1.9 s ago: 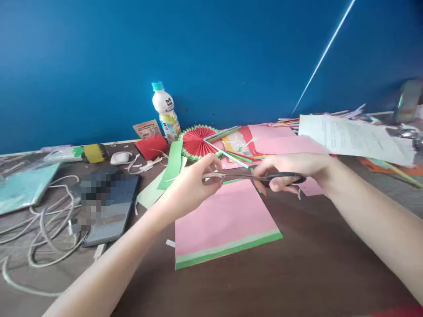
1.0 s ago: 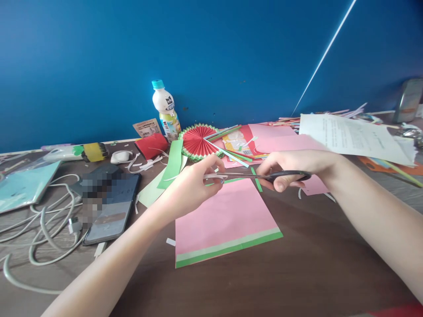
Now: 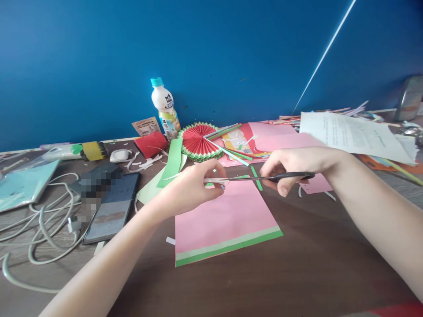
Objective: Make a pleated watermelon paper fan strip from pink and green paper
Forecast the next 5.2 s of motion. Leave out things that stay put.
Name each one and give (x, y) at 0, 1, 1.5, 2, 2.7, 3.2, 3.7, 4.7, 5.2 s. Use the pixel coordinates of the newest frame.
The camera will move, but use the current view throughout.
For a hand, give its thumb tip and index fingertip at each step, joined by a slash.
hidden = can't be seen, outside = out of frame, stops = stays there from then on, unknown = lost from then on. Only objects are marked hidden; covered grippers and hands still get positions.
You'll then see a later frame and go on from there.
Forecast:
black-handled scissors: (266, 178) (284, 169) (252, 166) (249, 164) (250, 165) (251, 165) stops
thin roll of double-sided tape: (213, 182) (196, 185) (196, 173) (196, 172) (197, 172) (199, 173) (203, 175) stops
left hand: (220, 188)/(223, 182) (212, 169)/(209, 175) (212, 156)/(212, 152) (208, 156)/(211, 149) (212, 156)/(213, 151) (215, 159)/(214, 152) (221, 165)/(216, 154) stops
right hand: (275, 201)/(279, 190) (287, 192)/(288, 186) (245, 180)/(254, 182) (243, 178)/(253, 181) (244, 181)/(253, 181) stops

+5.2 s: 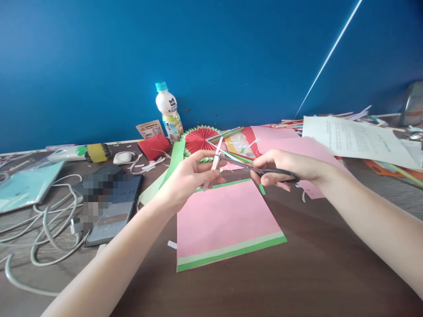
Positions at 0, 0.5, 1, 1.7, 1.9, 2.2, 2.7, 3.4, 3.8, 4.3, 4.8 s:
black-handled scissors: (258, 170) (258, 169) (258, 169) (262, 170) (262, 171) (268, 175) (269, 179) (279, 178) stops
thin roll of double-sided tape: (208, 179) (208, 179) (207, 179) (210, 181) (211, 182) (209, 182) (201, 177) (199, 181) (182, 174) (180, 171) (175, 174)
narrow pale green paper strip: (211, 178) (211, 178) (211, 178) (211, 178) (211, 178) (211, 178) (211, 178) (211, 178) (211, 178) (211, 178) (218, 172)
cut piece of white double-sided tape: hidden hidden hidden hidden hidden hidden hidden (240, 186) (222, 185) (233, 162) (224, 166)
left hand: (226, 170)/(222, 158) (225, 171)/(222, 158) (226, 172)/(222, 159) (228, 176)/(223, 160) (230, 177)/(224, 161) (225, 175)/(223, 158) (216, 169)/(213, 157) (215, 181)/(219, 169) (190, 179)/(196, 175) (185, 180)/(193, 160) (210, 182)/(213, 180)
right hand: (251, 186)/(260, 185) (252, 184)/(264, 183) (253, 183)/(265, 183) (260, 185)/(266, 185) (260, 185)/(264, 186) (266, 192)/(266, 189) (266, 200)/(263, 184) (230, 179)/(237, 186) (231, 190)/(237, 195) (238, 166)/(243, 173) (233, 176)/(232, 179)

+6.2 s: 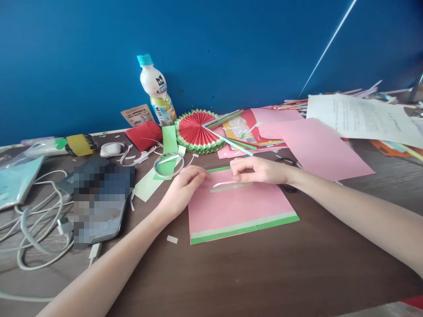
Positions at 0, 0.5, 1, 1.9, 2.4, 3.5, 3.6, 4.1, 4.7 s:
cut piece of white double-sided tape: (225, 183) (226, 186) (226, 187) (228, 187) (228, 188) (229, 187) (230, 187) (233, 186) (227, 185)
left hand: (205, 174)/(210, 182) (215, 186)/(212, 194) (215, 183)/(210, 189) (217, 186)/(211, 192) (218, 184)/(212, 190) (217, 185)/(210, 191) (217, 186)/(209, 191) (218, 187)/(206, 192) (215, 183)/(205, 185)
right hand: (233, 180)/(244, 184) (233, 182)/(242, 186) (233, 184)/(247, 185) (235, 185)/(250, 184) (236, 185)/(252, 181) (236, 188)/(258, 179) (237, 187)/(258, 178) (251, 183)/(269, 171) (240, 189)/(240, 181)

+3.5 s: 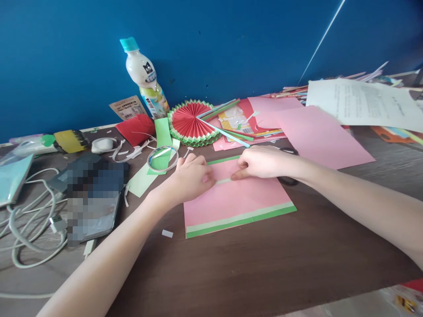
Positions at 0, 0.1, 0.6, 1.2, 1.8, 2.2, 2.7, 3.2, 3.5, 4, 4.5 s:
narrow pale green paper strip: (224, 180) (225, 181) (228, 179) (222, 178) (217, 169) (219, 167) (215, 156) (219, 161) (217, 157) (221, 161) (220, 167)
left hand: (212, 179)/(205, 185) (212, 179)/(204, 185) (212, 181)/(201, 186) (210, 176)/(200, 179) (216, 172)/(216, 170) (210, 168)/(219, 173) (197, 152)/(204, 156) (209, 165)/(211, 164) (199, 162)/(204, 162) (211, 167)/(214, 168) (208, 169)/(216, 170)
right hand: (231, 180)/(254, 171) (232, 180)/(254, 170) (246, 175)/(265, 163) (235, 181)/(235, 174) (228, 167)/(224, 171) (224, 164)/(223, 165) (233, 154)/(228, 154) (235, 156)/(229, 160) (233, 154)/(228, 153) (229, 161)/(228, 157) (228, 167)/(227, 164)

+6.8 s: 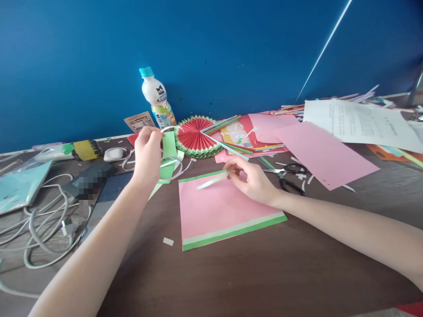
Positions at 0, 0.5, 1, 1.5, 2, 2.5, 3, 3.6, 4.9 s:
pink sheet with green borders: (228, 207) (228, 207) (228, 207) (228, 207) (228, 207) (228, 207) (232, 221) (222, 227) (237, 220)
narrow pale green paper strip: (212, 182) (212, 181) (211, 180) (211, 179) (206, 185) (210, 184) (212, 194) (201, 197) (204, 190)
left hand: (158, 136)/(161, 138) (174, 137)/(175, 143) (167, 140)/(168, 144) (189, 157)/(194, 156) (200, 171)/(203, 184) (202, 189)/(200, 198) (201, 195)/(202, 203) (192, 200)/(190, 206) (188, 191)/(189, 194)
right hand: (232, 175)/(226, 173) (231, 177)/(223, 179) (231, 175)/(223, 177) (229, 177)/(224, 177) (232, 176)/(222, 181) (229, 181)/(218, 183) (238, 188)/(221, 195) (219, 202)/(208, 200) (216, 187)/(226, 190)

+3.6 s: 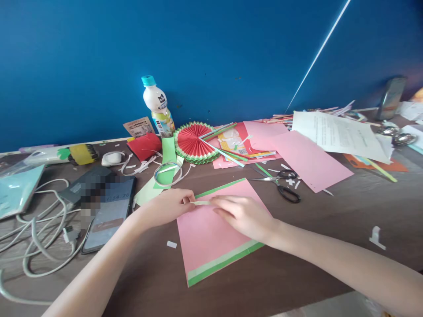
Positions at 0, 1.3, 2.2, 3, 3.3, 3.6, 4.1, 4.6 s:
pink sheet with green borders: (223, 230) (236, 223) stops
left hand: (194, 205)/(192, 211) (190, 197)/(191, 200) (190, 200)/(182, 205) (189, 200)/(184, 203) stops
right hand: (219, 207)/(209, 205) (217, 193)/(225, 196) stops

